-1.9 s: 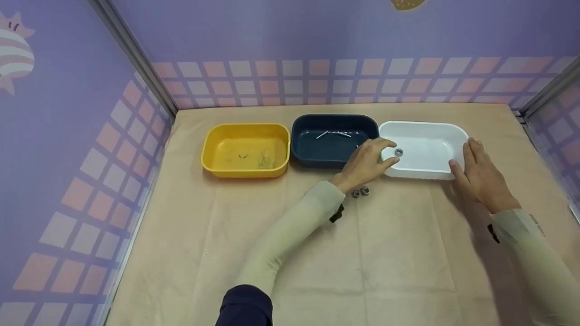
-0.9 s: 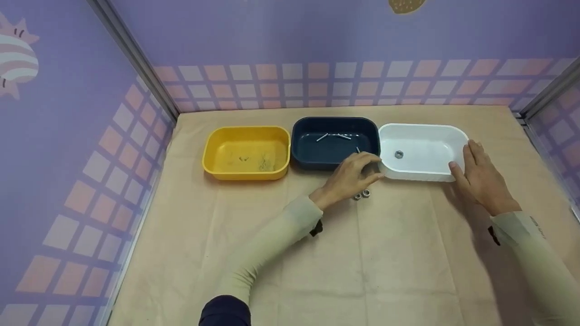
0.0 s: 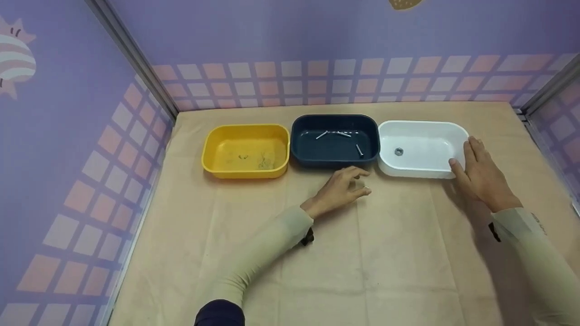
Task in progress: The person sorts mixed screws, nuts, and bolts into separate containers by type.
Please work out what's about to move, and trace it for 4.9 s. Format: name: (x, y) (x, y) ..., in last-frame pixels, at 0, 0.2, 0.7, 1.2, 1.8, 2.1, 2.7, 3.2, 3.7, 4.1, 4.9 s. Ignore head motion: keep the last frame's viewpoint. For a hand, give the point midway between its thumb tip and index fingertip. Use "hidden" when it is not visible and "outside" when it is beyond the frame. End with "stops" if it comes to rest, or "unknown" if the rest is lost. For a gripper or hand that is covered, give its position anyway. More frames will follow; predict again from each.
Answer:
small silver hex nut: (357, 194) (357, 194) (357, 194) (357, 193) (356, 193) (358, 190) (362, 181) (374, 171) (385, 155) (401, 151) (415, 145)
left hand: (366, 180) (363, 182) (358, 189) (357, 191) (357, 192) (357, 188) (362, 179) (374, 170) (386, 154) (401, 151) (416, 145)

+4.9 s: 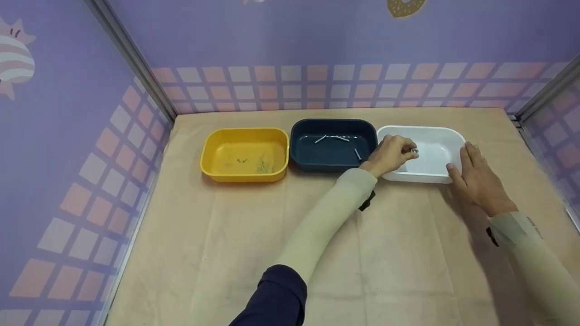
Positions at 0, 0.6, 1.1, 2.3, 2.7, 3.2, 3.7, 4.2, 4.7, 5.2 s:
small silver hex nut: (413, 150) (414, 148) hidden hidden hidden (400, 162) stops
left hand: (414, 150) (416, 145) (418, 142) (411, 152) (402, 155) (392, 162) (384, 168) (378, 177) (367, 186) (364, 192)

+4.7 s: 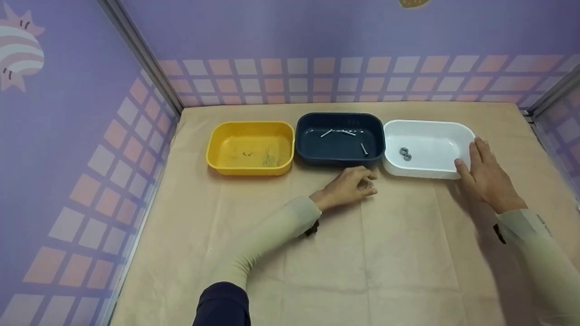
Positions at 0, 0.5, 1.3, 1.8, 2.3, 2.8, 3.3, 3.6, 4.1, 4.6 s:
silver hex nut: (370, 187) (370, 187) (370, 188) (370, 187) (375, 179) (385, 170) (400, 156) (408, 150) (421, 140) (438, 138)
left hand: (373, 181) (369, 186) (369, 187) (369, 186) (375, 178) (384, 168) (398, 154) (407, 150) (420, 139) (436, 137)

